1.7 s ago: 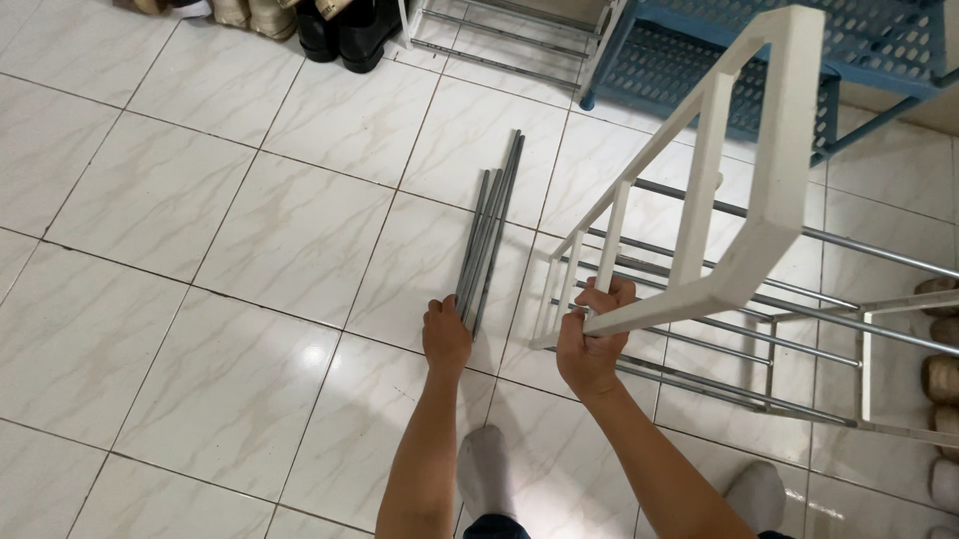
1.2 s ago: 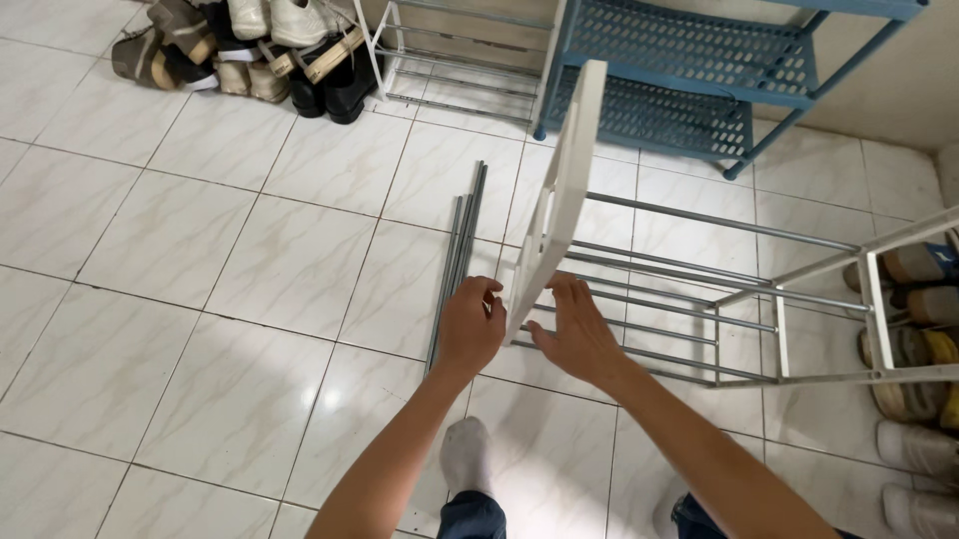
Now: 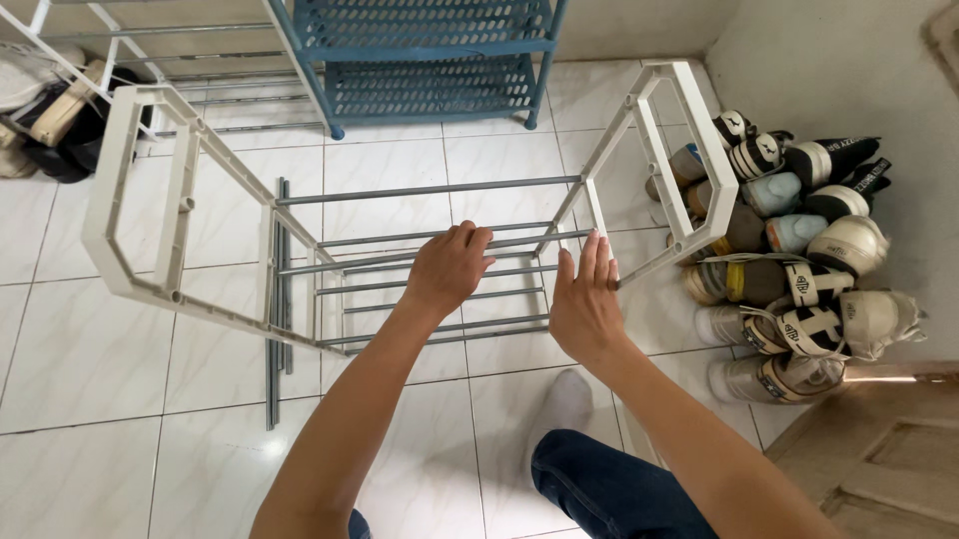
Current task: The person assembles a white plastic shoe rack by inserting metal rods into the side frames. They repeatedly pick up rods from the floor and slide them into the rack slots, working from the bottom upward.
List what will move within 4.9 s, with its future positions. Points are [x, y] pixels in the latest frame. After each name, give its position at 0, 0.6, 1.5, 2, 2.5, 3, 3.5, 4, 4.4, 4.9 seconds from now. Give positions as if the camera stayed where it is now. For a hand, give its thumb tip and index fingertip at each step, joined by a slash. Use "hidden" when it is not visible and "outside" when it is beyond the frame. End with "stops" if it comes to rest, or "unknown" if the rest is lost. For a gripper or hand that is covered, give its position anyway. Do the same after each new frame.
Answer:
gray metal rod: [435, 253] [441, 253] [445, 257] [453, 226] [434, 175] [205, 249] [115, 260] [257, 303] [263, 310] [217, 301]
white plastic shoe rack: [435, 269] [433, 267] [440, 267] [457, 266] stops
left hand: [490, 259]/[482, 241] [498, 252]/[474, 253] [493, 250]/[476, 256] [467, 226]/[463, 226] [444, 180]/[446, 175] [206, 325]/[201, 303] [137, 344]/[139, 338] [244, 351]/[247, 351] [255, 351]/[255, 352] [232, 344]/[235, 337]
right hand: [564, 297]/[570, 250] [566, 302]/[580, 274] [564, 300]/[577, 274] [519, 292]/[528, 260] [448, 319]/[431, 299] [253, 372]/[242, 356] [155, 365]/[154, 352] [268, 367]/[271, 351] [300, 367]/[304, 337] [262, 364]/[263, 338]

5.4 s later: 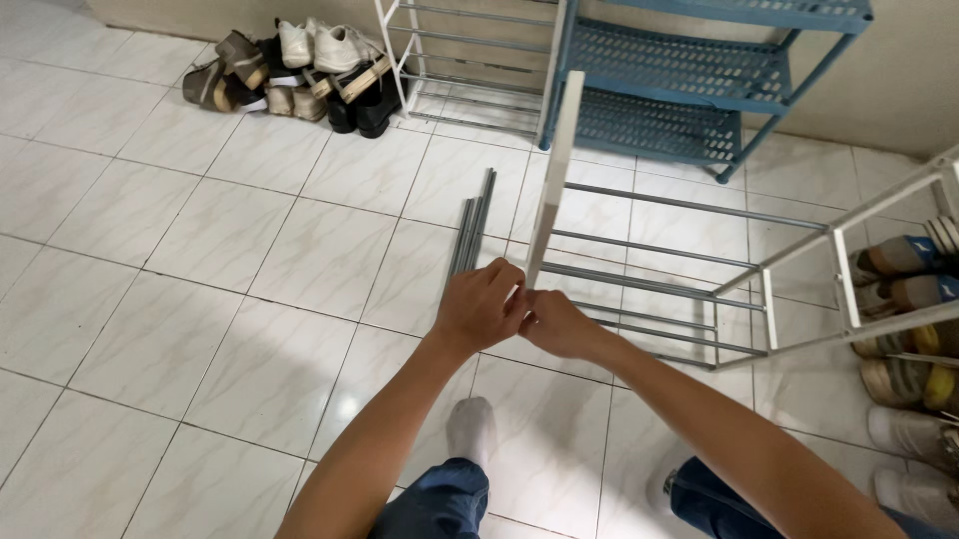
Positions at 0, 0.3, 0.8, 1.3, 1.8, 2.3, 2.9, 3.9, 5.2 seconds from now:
gray metal rod: [694, 205] [694, 205] [694, 205] [635, 211] [632, 227] [630, 233] [636, 225] [648, 222] [665, 230]
white plastic shoe rack: [674, 277] [674, 277] [674, 277] [616, 278] [615, 292] [610, 298] [605, 304] [621, 293] [640, 308]
left hand: [519, 288]/[515, 285] [620, 289]/[625, 283] [695, 228]/[708, 187] [685, 223]/[687, 204] [711, 233]/[698, 222] [723, 236]/[698, 226] [723, 221]/[694, 218] [563, 231]/[563, 217] [520, 242]/[508, 215]
right hand: [521, 324]/[516, 319] [640, 279]/[631, 267] [793, 257]/[807, 228] [795, 247]/[817, 221] [799, 250]/[813, 239] [810, 249]/[820, 236] [811, 248]/[816, 236] [591, 229]/[591, 203] [556, 215]/[561, 223]

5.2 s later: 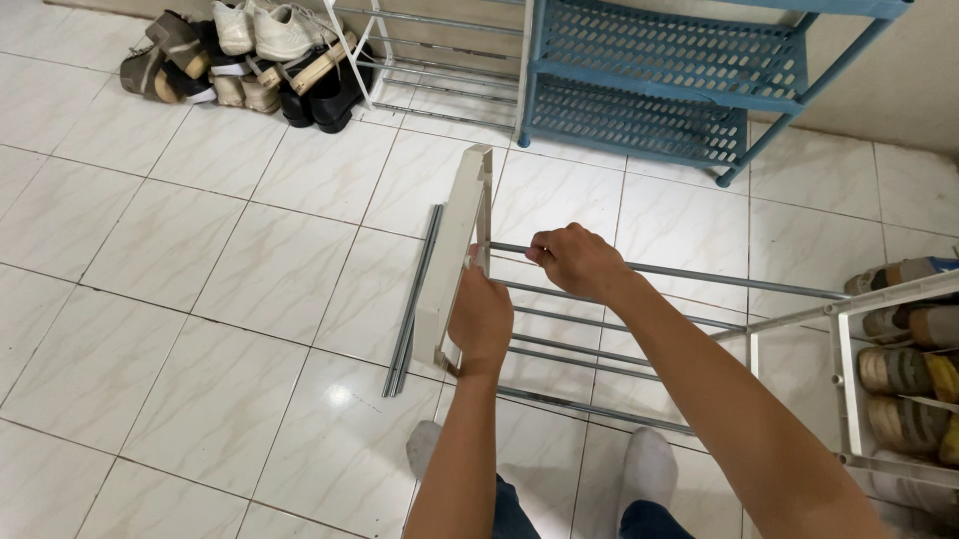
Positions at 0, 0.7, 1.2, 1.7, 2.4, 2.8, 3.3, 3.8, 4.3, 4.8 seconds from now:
gray metal rod: [659, 271] [662, 263] [702, 257] [738, 251] [498, 162] [457, 167] [464, 198] [474, 175] [462, 238] [459, 248]
left hand: [484, 283]/[473, 249] [481, 272]/[473, 251] [478, 273]/[467, 247] [584, 321]/[579, 310] [419, 386]/[416, 340] [409, 357]/[410, 334] [457, 340]/[455, 327] [466, 300]/[462, 289] [442, 319]/[441, 306] [442, 322]/[440, 313]
right hand: [528, 253]/[536, 259] [550, 251]/[557, 257] [591, 242]/[605, 250] [613, 300]/[600, 298] [464, 324]/[478, 255] [460, 365]/[486, 315] [499, 371]/[493, 353] [520, 304]/[507, 296] [529, 299]/[504, 283] [482, 325]/[459, 308]

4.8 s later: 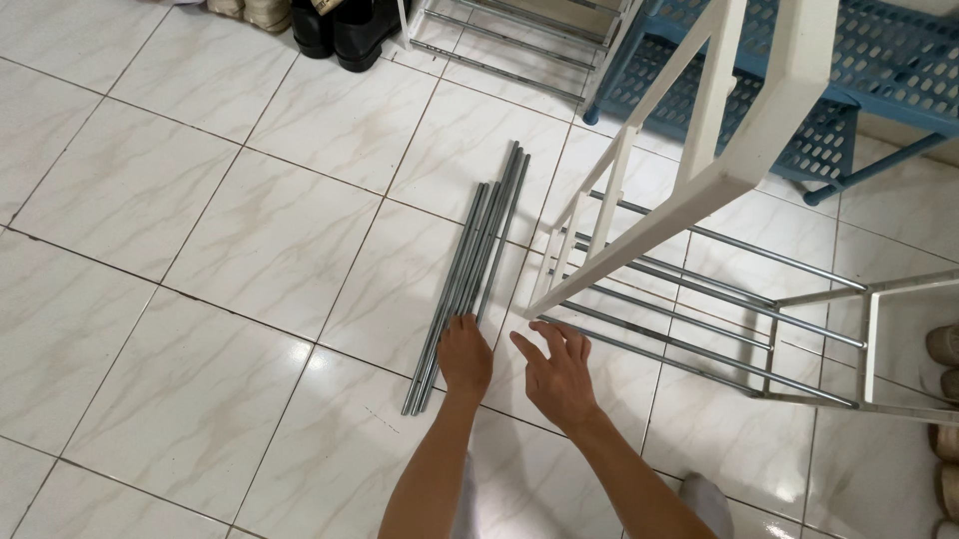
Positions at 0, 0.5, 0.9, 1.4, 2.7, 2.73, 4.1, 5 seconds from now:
gray metal rod: [502, 247] [497, 266] stops
gray metal rod: [697, 355] [697, 355] [698, 347] [702, 350] [694, 347] [695, 348] [702, 349] [683, 326]
white plastic shoe rack: [722, 296] [717, 290] [726, 294] [729, 293] [724, 293] [724, 293] [729, 293] [720, 275]
left hand: [474, 336]/[472, 324] [516, 325]/[506, 299] [556, 298]/[552, 283] [553, 300]/[549, 287] [551, 304]/[547, 289] [551, 303]/[547, 288] [558, 307]/[549, 292] [585, 340]/[565, 334]
right hand: [540, 357]/[515, 335] [570, 318]/[575, 300] [569, 306]/[571, 300] [570, 305]/[570, 309] [569, 304]/[586, 309] [570, 305]/[585, 309] [581, 314]/[594, 318] [669, 334]/[661, 303]

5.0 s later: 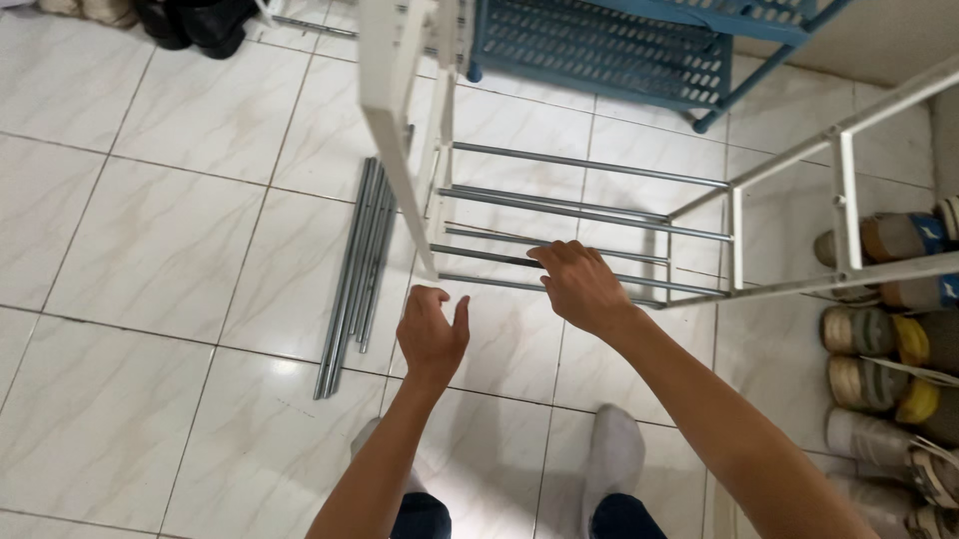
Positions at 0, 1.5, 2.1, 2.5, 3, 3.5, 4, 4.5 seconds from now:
gray metal rod: [578, 271] [575, 270] [577, 269] [573, 266] [573, 273] [582, 274] [576, 270] [586, 251]
left hand: [468, 297]/[446, 294] [651, 287]/[635, 285] [650, 288]/[627, 289] [648, 282]/[627, 290] [635, 292]/[620, 281] [649, 293]/[617, 286] [642, 287]/[614, 285] [624, 259]/[602, 259]
right hand: [547, 279]/[536, 252] [736, 303]/[736, 289] [733, 301]/[737, 293] [731, 303]/[736, 293] [740, 307]/[741, 292] [738, 304]/[745, 294] [734, 304]/[739, 293] [740, 311]/[761, 296]

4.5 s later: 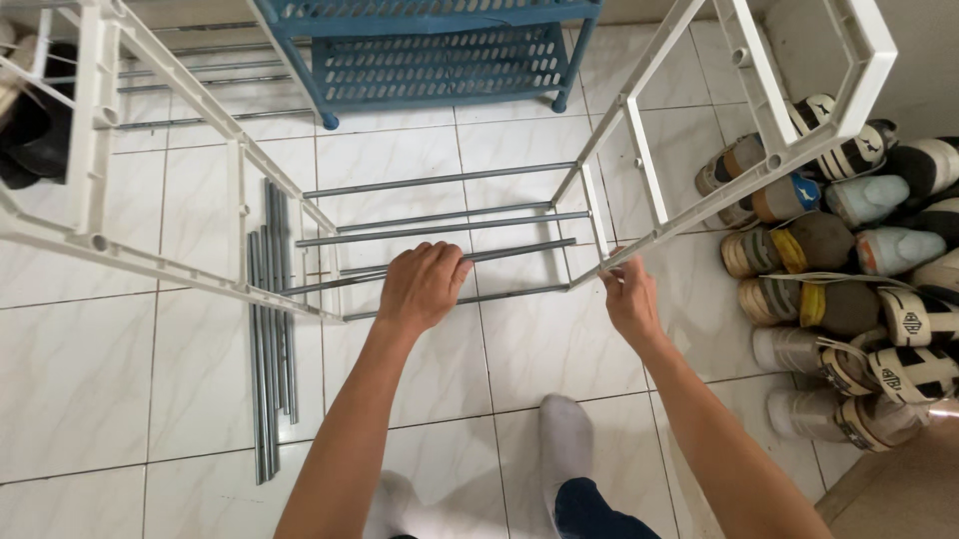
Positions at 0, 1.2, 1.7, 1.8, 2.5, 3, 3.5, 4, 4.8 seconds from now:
gray metal rod: [427, 268] [238, 320] [230, 342] [245, 331] [304, 303] stops
gray metal rod: [442, 229] [442, 229] [442, 229] [442, 229] [442, 229] [442, 229] [442, 229] [442, 229] [425, 240]
left hand: [468, 264]/[451, 269] [258, 434]/[253, 410] [236, 381]/[235, 368] [248, 377]/[248, 363] [287, 383]/[285, 376] [302, 363]/[299, 364] [415, 273]/[413, 274] [494, 242]/[491, 211] [501, 229]/[483, 231]
right hand: [609, 275]/[621, 257] [301, 409]/[288, 402] [261, 389]/[265, 380] [276, 376]/[282, 366] [308, 334]/[319, 329] [323, 351]/[330, 345] [474, 247]/[479, 226] [542, 265]/[546, 225] [567, 260]/[571, 216]

